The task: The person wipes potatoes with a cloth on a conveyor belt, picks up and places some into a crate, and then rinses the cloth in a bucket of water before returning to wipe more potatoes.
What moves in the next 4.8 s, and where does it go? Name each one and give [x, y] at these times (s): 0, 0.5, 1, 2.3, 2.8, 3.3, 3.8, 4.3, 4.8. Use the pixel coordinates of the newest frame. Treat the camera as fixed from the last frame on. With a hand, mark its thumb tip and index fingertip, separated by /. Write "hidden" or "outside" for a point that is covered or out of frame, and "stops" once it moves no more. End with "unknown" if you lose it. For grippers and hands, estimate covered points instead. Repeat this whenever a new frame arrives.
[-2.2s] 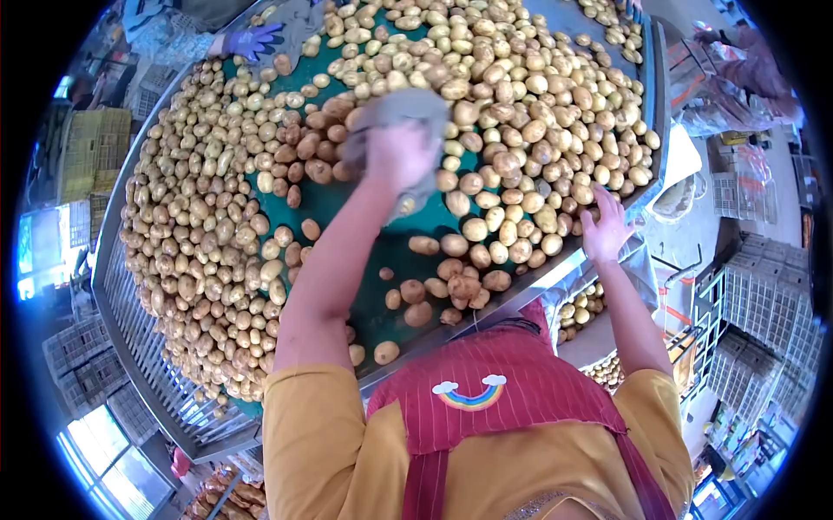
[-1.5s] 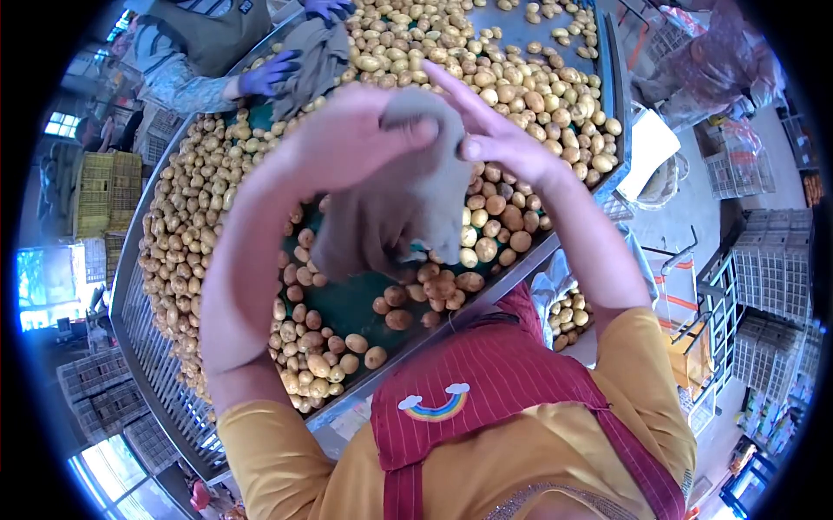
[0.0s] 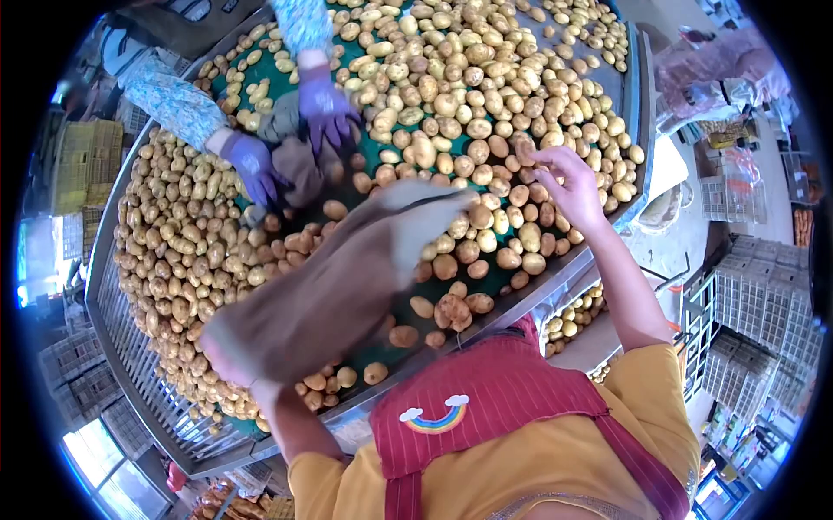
grey-brown cloth: [332, 286] [320, 329] [308, 316] stops
handful of small potatoes: hidden hidden hidden hidden [298, 248] [346, 264] [379, 252] [543, 237] [531, 163]
left hand: [234, 323]/[240, 296] [296, 277]/[271, 267] [404, 159]/[399, 152] [370, 128]/[366, 118] [277, 230]/[289, 221] [333, 238]/[339, 232] [365, 233]/[358, 214] [507, 192]/[515, 171] [418, 190]/[417, 162]
right hand: [538, 173]/[532, 156] [456, 191]/[455, 189] [460, 156]/[464, 153] [379, 202]/[372, 194] [372, 168]/[368, 159] [376, 184]/[376, 176] [375, 212]/[355, 221] [562, 212]/[549, 228] [530, 171]/[530, 162]

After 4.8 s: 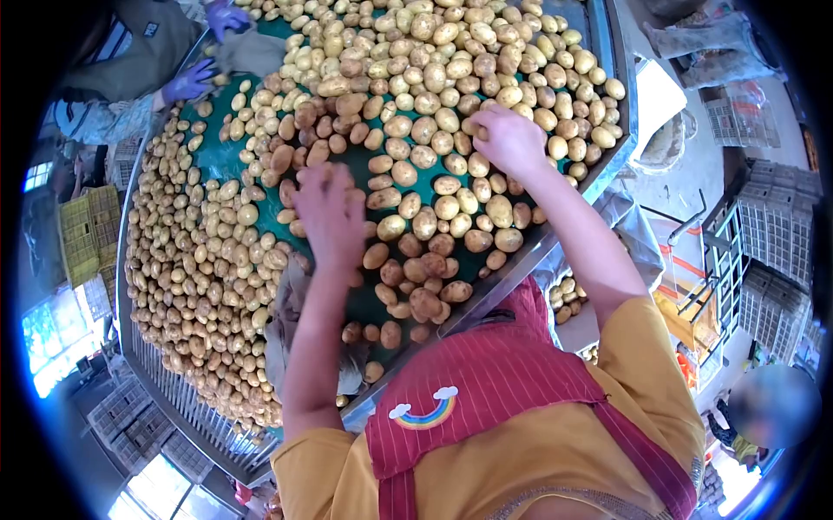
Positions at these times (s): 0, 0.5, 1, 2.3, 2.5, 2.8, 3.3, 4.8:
handful of small potatoes: [479, 130] [477, 138] [574, 233] [546, 303] [562, 300] [569, 304] [566, 301] [532, 287]
left hand: [356, 196]/[346, 169] [384, 264]/[390, 249] [445, 230]/[446, 226] [535, 265]/[541, 242] [496, 192]/[508, 178] [509, 193]/[510, 182] [497, 261]/[507, 246] [368, 345]/[370, 330]
right hand: [479, 140]/[478, 130] [474, 151]/[470, 139] [587, 224]/[557, 212] [576, 285]/[559, 268] [592, 287]/[578, 265] [597, 289]/[584, 270] [597, 288]/[584, 269] [568, 272]/[545, 251]

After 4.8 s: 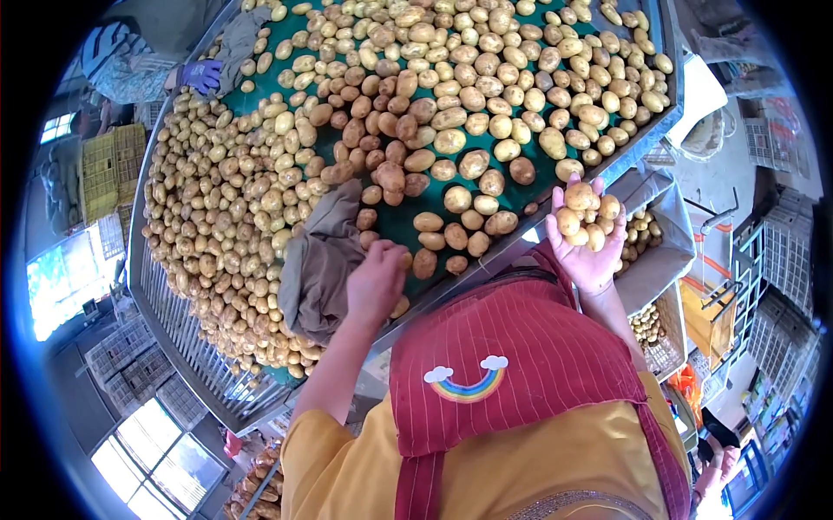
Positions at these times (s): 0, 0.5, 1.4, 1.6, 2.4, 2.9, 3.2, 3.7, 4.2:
grey-brown cloth: [321, 266] [321, 266] [321, 266] [321, 266] [321, 266] [345, 254] [430, 106] outside [540, 95]
small yellow potato: hidden hidden [551, 227] [631, 254] hidden hidden hidden hidden hidden
left hand: [400, 269]/[405, 252] [450, 269]/[462, 259] [542, 239]/[561, 220] [625, 271]/[640, 271] [324, 294]/[308, 260] [328, 262]/[317, 237] [461, 129]/[431, 85] outside [574, 160]/[568, 147]
right hand: [622, 208]/[603, 179] [631, 214]/[610, 185] [684, 247]/[669, 232] [641, 252]/[626, 231] [705, 236]/[701, 227] [610, 129]/[636, 108] [607, 130]/[622, 109] [612, 132]/[625, 107] [620, 122]/[633, 110]

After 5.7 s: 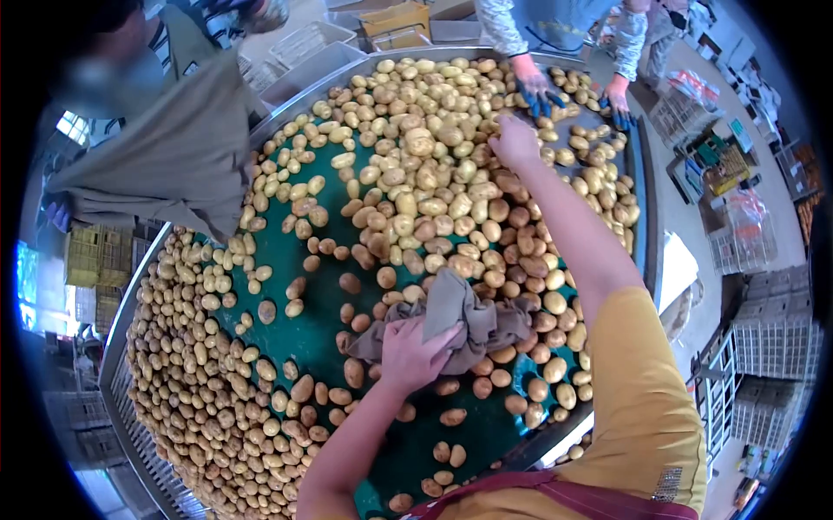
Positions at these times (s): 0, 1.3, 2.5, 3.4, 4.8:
grey-brown cloth: [445, 328] [478, 468] [183, 460] [292, 394] [398, 433]
left hand: [447, 349]/[460, 325] outside/[481, 513] [220, 494]/[202, 490] [279, 452]/[269, 440] [393, 503]/[390, 488]
right hand: [493, 138]/[500, 124] [573, 513]/[603, 489] [182, 433]/[166, 432] [324, 358]/[303, 355] [437, 415]/[421, 380]

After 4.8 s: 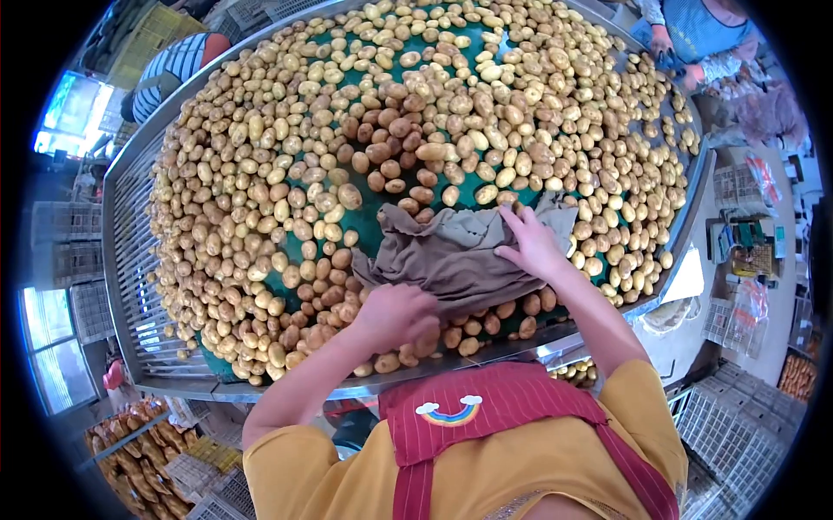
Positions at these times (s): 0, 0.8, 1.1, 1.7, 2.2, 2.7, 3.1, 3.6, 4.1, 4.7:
grey-brown cloth: [456, 257] [450, 231] [462, 127] [391, 17] [440, 134] [445, 76] [445, 190] [439, 70] [432, 204] [448, 163]
left hand: [423, 326]/[429, 308] [454, 168]/[447, 165] [492, 11]/outside outside [395, 182]/[429, 156] [395, 104]/[423, 83] [399, 230]/[432, 210] [405, 100]/[414, 83] [383, 239]/[407, 225] [415, 207]/[438, 184]
right hand: [501, 251]/[504, 212] [490, 247]/[475, 215] [485, 106]/[492, 110] outside [476, 190]/[444, 147] [472, 120]/[447, 96] [490, 232]/[457, 212] [453, 104]/[453, 96] [483, 206]/[481, 215] [491, 220]/[473, 190]

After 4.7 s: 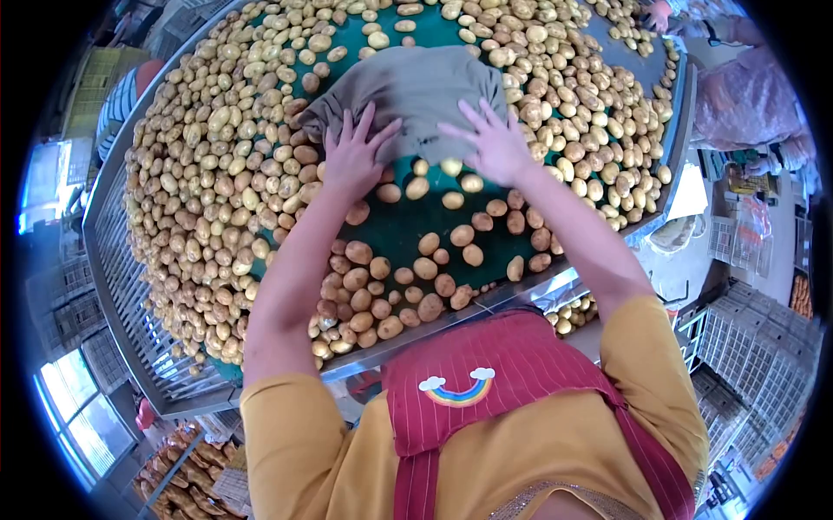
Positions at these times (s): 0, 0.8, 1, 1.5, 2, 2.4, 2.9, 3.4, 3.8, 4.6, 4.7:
grey-brown cloth: [410, 104] [445, 176] [454, 206] [449, 297] outside outside outside [389, 474] [382, 424] [373, 451] [374, 448]
left hand: [384, 157]/[403, 128] [372, 249]/[380, 223] [401, 300]/[402, 279] [235, 213]/[254, 193] unknown
right hand: [468, 154]/[442, 126] [566, 209]/[546, 189] [598, 250]/[575, 227] [689, 268]/[698, 242] outside/[543, 480] outside outside [381, 490]/[386, 483] [378, 423]/[376, 421] [367, 471]/[378, 471] [368, 467]/[377, 464]

